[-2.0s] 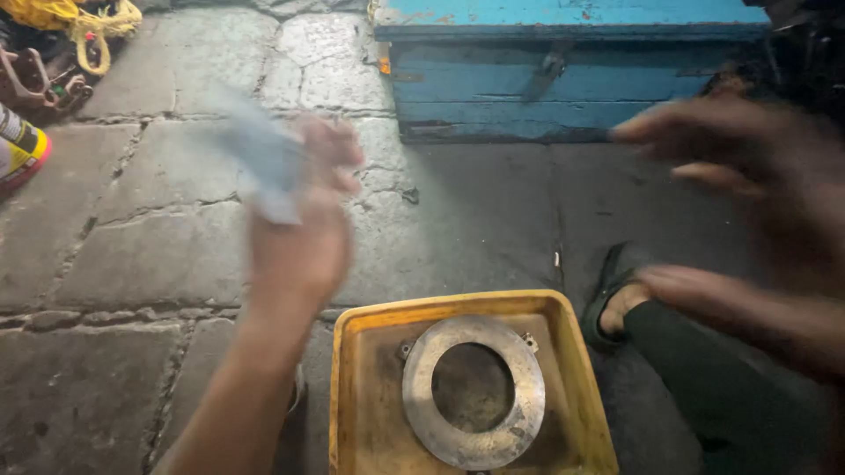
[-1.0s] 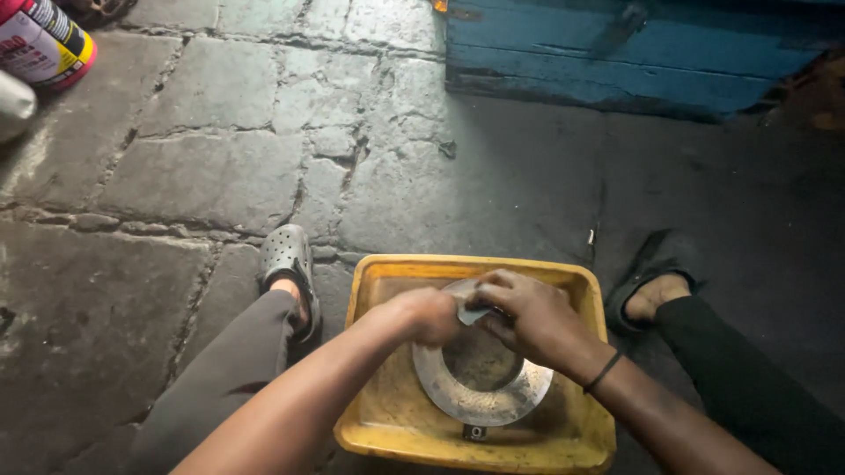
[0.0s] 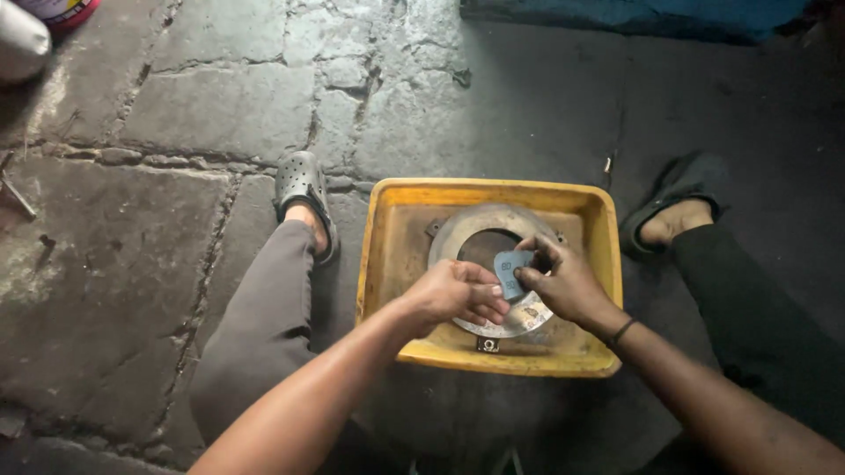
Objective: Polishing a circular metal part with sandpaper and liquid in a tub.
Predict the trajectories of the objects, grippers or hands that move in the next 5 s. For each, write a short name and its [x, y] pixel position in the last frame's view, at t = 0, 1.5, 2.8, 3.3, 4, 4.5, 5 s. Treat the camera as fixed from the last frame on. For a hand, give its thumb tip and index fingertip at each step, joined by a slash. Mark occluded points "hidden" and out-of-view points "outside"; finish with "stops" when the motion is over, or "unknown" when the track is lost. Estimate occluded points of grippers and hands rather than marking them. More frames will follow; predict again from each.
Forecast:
small square of sandpaper: [512, 273] [506, 253] hidden hidden [502, 269] hidden hidden
clear spray bottle with yellow and blue sprayer: hidden hidden hidden outside outside outside [496, 203]
left hand: [496, 292]/[499, 291] [499, 277]/[499, 280] [161, 403]/[179, 391] outside outside outside [543, 347]/[550, 300]

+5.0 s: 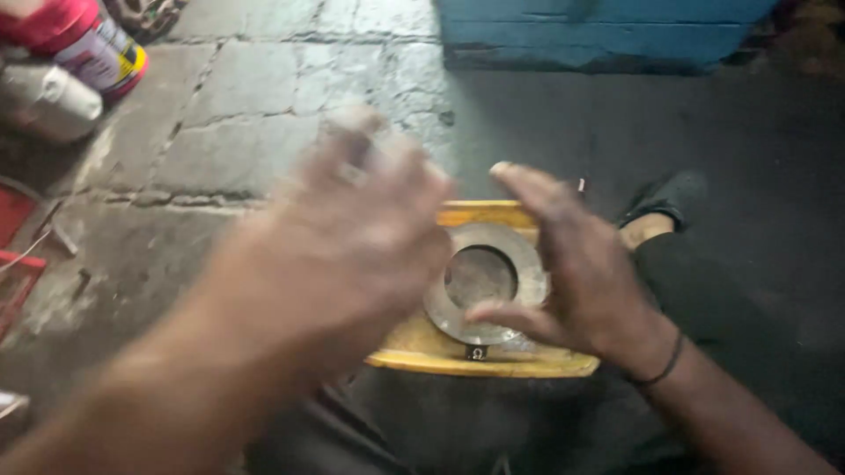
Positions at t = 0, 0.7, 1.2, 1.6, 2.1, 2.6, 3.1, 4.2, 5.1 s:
clear spray bottle with yellow and blue sprayer: [370, 158] [544, 341] [579, 361] [588, 367] [578, 365] [575, 361] [577, 358] [570, 353] [547, 315]
left hand: [413, 258]/[422, 229] [444, 285]/[442, 261] [442, 274]/[429, 248] [452, 276]/[440, 250] [451, 284]/[444, 258] [450, 286]/[436, 266] [450, 288]/[435, 267] [454, 289]/[439, 269] [447, 296]/[440, 272]
right hand: [475, 302]/[509, 184] [528, 336]/[530, 316] [559, 336]/[569, 320] [568, 336]/[571, 323] [562, 326]/[569, 314] [561, 316]/[564, 307] [559, 315]/[566, 304] [551, 318]/[556, 302] [546, 315]/[547, 281]

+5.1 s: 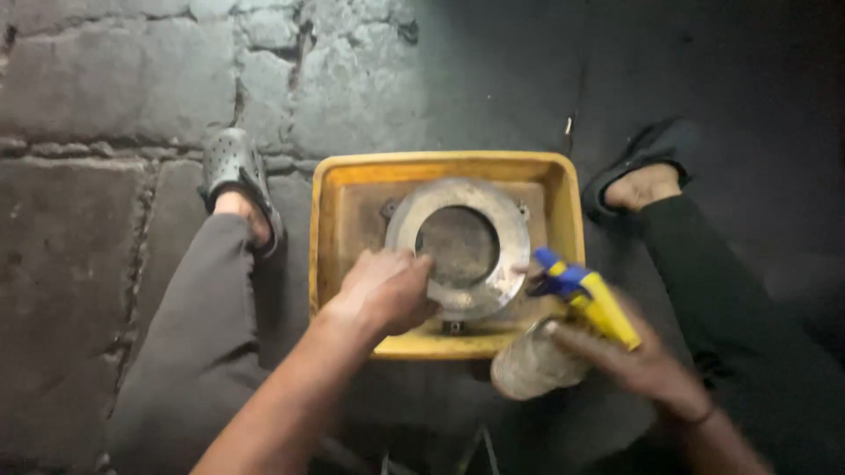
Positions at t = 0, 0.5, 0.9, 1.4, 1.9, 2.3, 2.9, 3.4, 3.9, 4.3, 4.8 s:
clear spray bottle with yellow and blue sprayer: [557, 338] [528, 365] [524, 366] [520, 361] [527, 361] [524, 367] [520, 365] [518, 360] [537, 308] [445, 260] [443, 272]
left hand: [434, 315]/[421, 281] [413, 284]/[391, 251] [411, 282]/[388, 249] [413, 284]/[390, 253] [418, 288]/[396, 255] [420, 289]/[398, 258] [420, 293]/[396, 263] [421, 295]/[398, 266] [508, 394]/[486, 290] [480, 299]/[451, 239] [473, 295]/[476, 196]
right hand: [559, 341]/[556, 293] [509, 352]/[510, 306] [506, 345]/[510, 304] [502, 340]/[509, 302] [498, 335]/[509, 295] [498, 337]/[507, 298] [495, 338]/[492, 312] [496, 332]/[499, 303] [514, 309]/[511, 269] [502, 306]/[513, 263] [456, 350]/[476, 271]

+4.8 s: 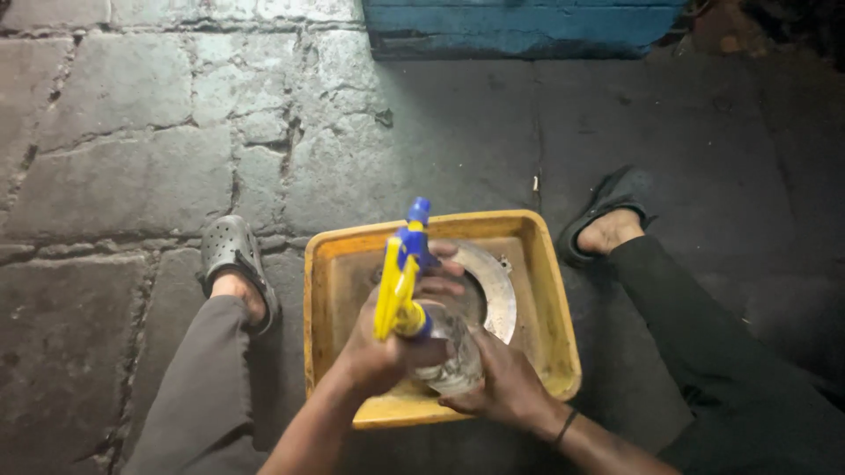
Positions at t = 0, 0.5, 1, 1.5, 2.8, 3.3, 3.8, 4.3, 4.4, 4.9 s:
small square of sandpaper: hidden hidden hidden hidden [511, 261] [504, 249] [502, 262] [499, 269] stops
clear spray bottle with yellow and blue sprayer: [422, 327] [431, 335] [449, 315] [435, 309] [426, 322] [420, 332] [419, 328] [424, 335] [425, 337] [418, 332]
left hand: [445, 345]/[440, 257] [453, 317]/[442, 308] [473, 293]/[465, 274] [477, 303]/[467, 289] [467, 316]/[455, 305] [463, 326]/[451, 313] [471, 330]/[444, 316] [473, 340]/[454, 326] [472, 337]/[453, 322] [460, 331]/[446, 311]
right hand: [444, 403]/[457, 323] [446, 397]/[464, 328] [443, 379]/[459, 337] [467, 330]/[473, 305] [514, 245]/[504, 240] [508, 240]/[495, 230] [508, 248]/[493, 241] [498, 252]/[487, 242] [502, 243]/[491, 242] [499, 248]/[486, 249]

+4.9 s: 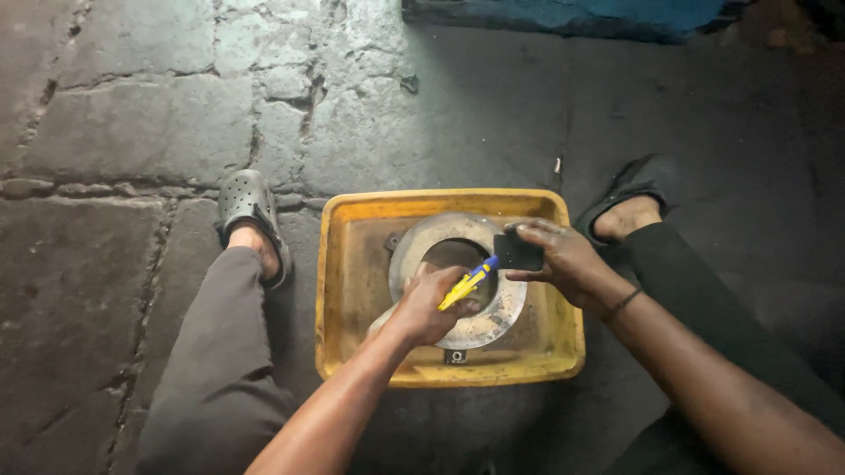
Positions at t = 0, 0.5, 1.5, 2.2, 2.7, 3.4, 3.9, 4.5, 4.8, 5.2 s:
small square of sandpaper: [518, 251] [516, 249] [515, 248] [516, 248] [521, 243] [472, 212] [422, 204] [507, 170] [554, 237] [525, 252]
clear spray bottle with yellow and blue sprayer: [433, 302] [432, 300] [430, 302] [425, 312] [435, 304] [399, 289] [388, 289] [359, 263] [377, 366] [370, 418]
left hand: [476, 306]/[464, 284] [475, 300]/[458, 291] [479, 312]/[458, 294] [471, 322]/[453, 303] [491, 306]/[473, 291] [448, 291]/[432, 269] [421, 286]/[404, 268] [398, 261]/[394, 233] [405, 342]/[400, 316] [397, 396]/[380, 383]
right hand: [526, 225]/[511, 225] [522, 225]/[506, 225] [526, 221]/[504, 228] [526, 223]/[509, 226] [522, 239]/[512, 227] [477, 204]/[470, 193] [428, 199]/[418, 190] [513, 167]/[497, 158] [560, 230]/[547, 222] [524, 254]/[520, 252]

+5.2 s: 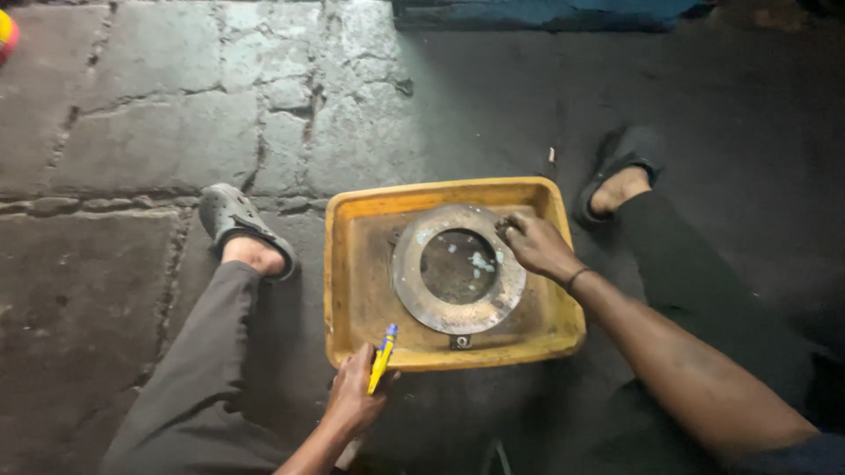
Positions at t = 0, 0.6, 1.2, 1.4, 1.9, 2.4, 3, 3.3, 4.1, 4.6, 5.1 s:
small square of sandpaper: [507, 227] [508, 223] [509, 219] [516, 218] [521, 221] [527, 222] [529, 216] [529, 216] [520, 217] [515, 221] [512, 221]
clear spray bottle with yellow and blue sprayer: [366, 393] [363, 394] [366, 395] [372, 379] [387, 366] [417, 364] [404, 371] [401, 383] [357, 374] [356, 374] [368, 378]
left hand: [390, 371]/[374, 360] [393, 364]/[369, 358] [400, 365]/[380, 356] [407, 354]/[386, 348] [428, 339]/[407, 336] [457, 345]/[439, 339] [448, 373]/[436, 358] [446, 384]/[431, 368] [397, 372]/[379, 359] [387, 354]/[368, 347] [396, 346]/[380, 341]
right hand: [506, 229]/[502, 228] [511, 223]/[505, 219] [516, 220]/[509, 214] [520, 217]/[512, 214] [528, 215]/[519, 210] [534, 216]/[525, 211] [538, 215]/[527, 212] [538, 214]/[528, 212] [529, 212]/[521, 208] [525, 216]/[517, 212] [522, 216]/[514, 210]

